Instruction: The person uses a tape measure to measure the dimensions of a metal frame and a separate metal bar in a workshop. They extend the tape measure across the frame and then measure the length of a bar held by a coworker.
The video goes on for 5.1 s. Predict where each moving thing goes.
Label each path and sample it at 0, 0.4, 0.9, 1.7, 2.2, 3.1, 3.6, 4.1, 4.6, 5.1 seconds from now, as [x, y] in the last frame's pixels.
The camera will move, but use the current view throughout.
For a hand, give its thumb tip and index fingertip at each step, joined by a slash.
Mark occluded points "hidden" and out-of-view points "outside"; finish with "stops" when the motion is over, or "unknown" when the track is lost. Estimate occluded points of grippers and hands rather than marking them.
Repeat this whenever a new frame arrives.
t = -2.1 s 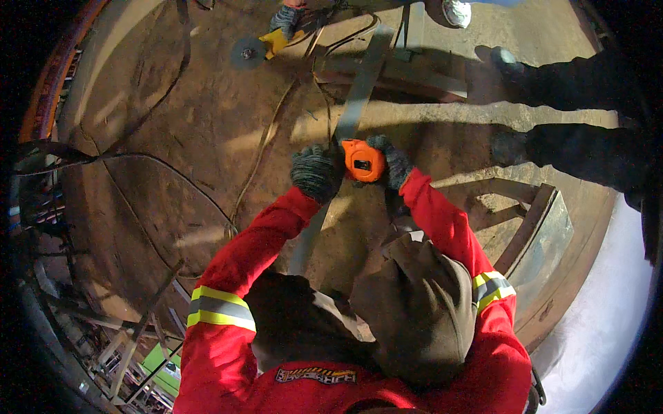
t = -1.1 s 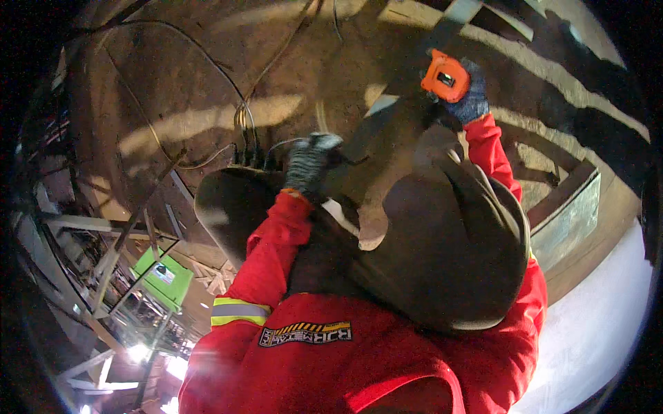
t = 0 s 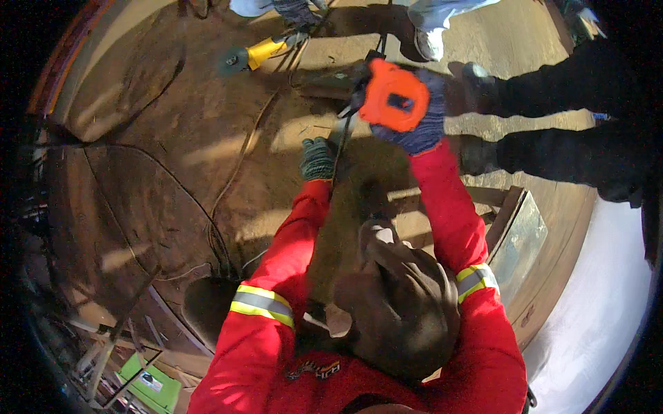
orange tape measure: [395, 97] [403, 65] [317, 154] [267, 116] [318, 170] [323, 179] [289, 226] [282, 252] [282, 278] [268, 316]
long flat steel bar: [329, 150] [291, 181] [243, 192] [271, 195] [269, 188] [277, 260] stops
black angle grinder power cord: [343, 140] [336, 138] [290, 181] [238, 157] [189, 147] stops
left hand: [331, 155]/[321, 147] [304, 192]/[291, 185] [253, 211]/[242, 200] [274, 211]/[265, 202] [279, 206]/[267, 198] [340, 189]/[317, 158] [301, 234]/[286, 217] [294, 260]/[277, 246] [295, 285]/[278, 267] [282, 322]/[266, 308]
right hand: [414, 84]/[399, 75] [426, 52]/[398, 43] [308, 142]/[309, 145] [276, 106]/[262, 113] [319, 143]/[309, 148] [331, 160]/[322, 161] [355, 69]/[365, 71] [354, 67]/[366, 70] [352, 71]/[367, 67] [321, 201]/[307, 203]

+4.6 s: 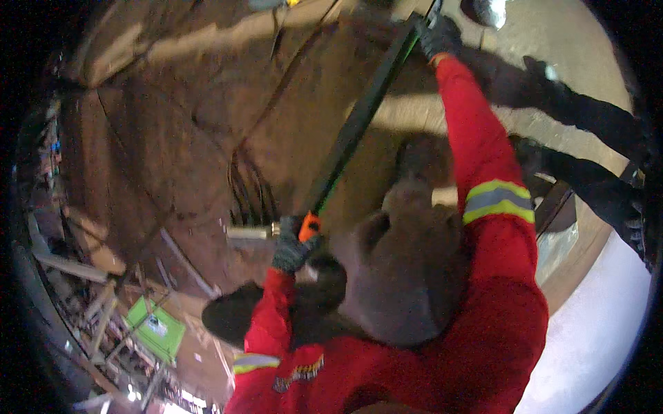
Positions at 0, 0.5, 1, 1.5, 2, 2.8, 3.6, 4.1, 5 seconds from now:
orange tape measure: [309, 228] [286, 266] [292, 258] [287, 258] [284, 265] stops
small white chalk stick: hidden hidden hidden hidden hidden hidden hidden [305, 173] [319, 170]
left hand: [321, 236]/[304, 214] [298, 272]/[284, 255] [300, 266]/[286, 249] [292, 266]/[283, 249] [288, 269]/[278, 254] [291, 268]/[277, 252] [261, 217]/[251, 199] [304, 179]/[302, 174] [315, 172]/[312, 164]
right hand: [414, 20]/[430, 19] [364, 150]/[349, 150] [349, 160]/[340, 159] [347, 148]/[340, 144] [344, 160]/[335, 159] [349, 159]/[340, 157] [348, 156]/[335, 161] [346, 157]/[334, 162] [343, 159]/[330, 165]

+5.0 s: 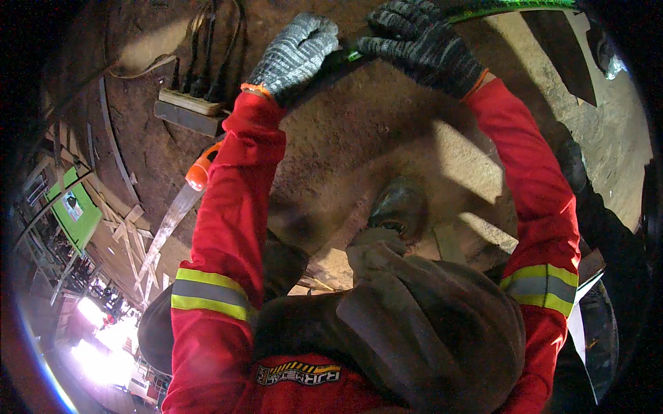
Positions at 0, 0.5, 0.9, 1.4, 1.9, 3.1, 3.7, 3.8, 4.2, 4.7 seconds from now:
orange tape measure: [203, 168] [203, 170] [203, 167] [211, 163] stops
left hand: [331, 46]/[332, 34] [330, 39]/[329, 28] [332, 39]/[330, 29] [333, 52]/[329, 47] [333, 50]/[326, 45] [325, 42]/[319, 37] [338, 46]/[331, 41] stops

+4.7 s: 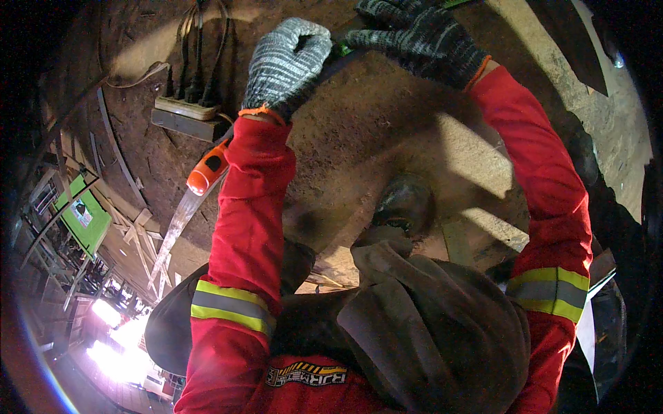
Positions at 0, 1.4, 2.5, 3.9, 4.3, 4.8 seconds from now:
orange tape measure: [207, 170] [205, 169] [207, 167] [224, 147] [213, 133] [344, 68]
left hand: [326, 41]/[320, 34] [328, 61]/[319, 54] [330, 54]/[321, 53] [234, 151]/[227, 134] [221, 143]/[208, 125] [336, 122]/[315, 72]
right hand: [388, 32]/[354, 32] [384, 42]/[357, 37] [385, 39]/[358, 35] [376, 48]/[359, 34] outside [362, 46]/[314, 46]

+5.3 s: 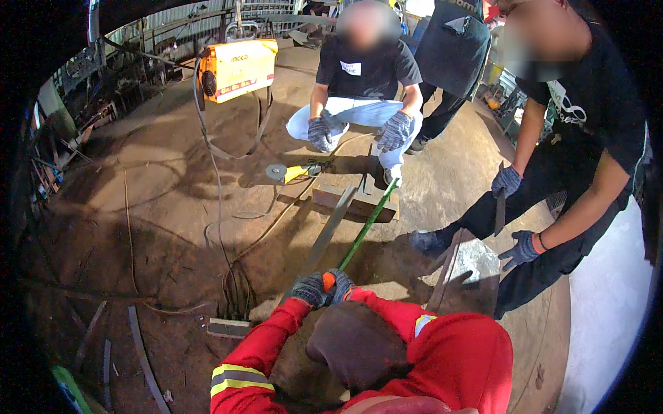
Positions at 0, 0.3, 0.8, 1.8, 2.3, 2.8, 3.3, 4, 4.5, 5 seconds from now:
orange tape measure: [328, 280] [338, 281] [355, 271] [375, 206] [367, 202] [361, 207] [370, 186] [423, 137] [441, 121] [453, 134]
small white chalk stick: hidden hidden hidden [442, 98] [354, 142] [344, 164] [332, 168] [347, 128] hidden hidden
left hand: [335, 292]/[318, 281] [312, 268]/[299, 266] [312, 31]/[310, 26] [425, 107]/[432, 94] [353, 143]/[352, 139] [346, 165]/[343, 161] [329, 171]/[327, 168] [352, 127]/[347, 133] [350, 113]/[349, 115] [333, 72]/[328, 75]
right hand: [327, 273]/[323, 272] [338, 266]/[332, 272] [358, 253]/[353, 261] [365, 212]/[376, 203] [363, 212]/[376, 198] [357, 209]/[368, 210] [375, 176]/[368, 180] [430, 133]/[427, 136] [457, 114]/[441, 123] [466, 130]/[451, 139]

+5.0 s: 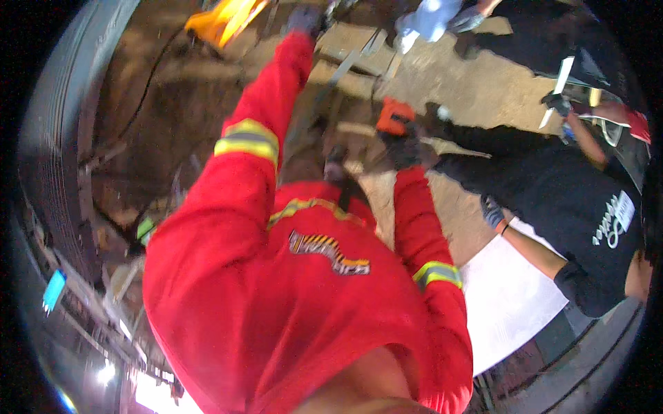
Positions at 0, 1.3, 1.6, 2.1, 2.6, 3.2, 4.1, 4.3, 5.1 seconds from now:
orange tape measure: [395, 117] [394, 148] [376, 114] [345, 40] [357, 32] [387, 36] hidden hidden hidden
left hand: [326, 19]/[323, 17] [365, 63]/[367, 61] [375, 113]/[384, 104] [344, 35]/[348, 27] [337, 21]/[345, 16] [375, 27]/[380, 18] [410, 256]/[423, 232] [408, 367]/[436, 355] outside
right hand: [399, 124]/[396, 113] [394, 156]/[395, 143] [397, 109]/[390, 101] [401, 199]/[398, 199] [391, 227]/[390, 227] [387, 233]/[386, 233] [388, 251]/[385, 253] [388, 257]/[387, 259] [377, 237]/[380, 235]

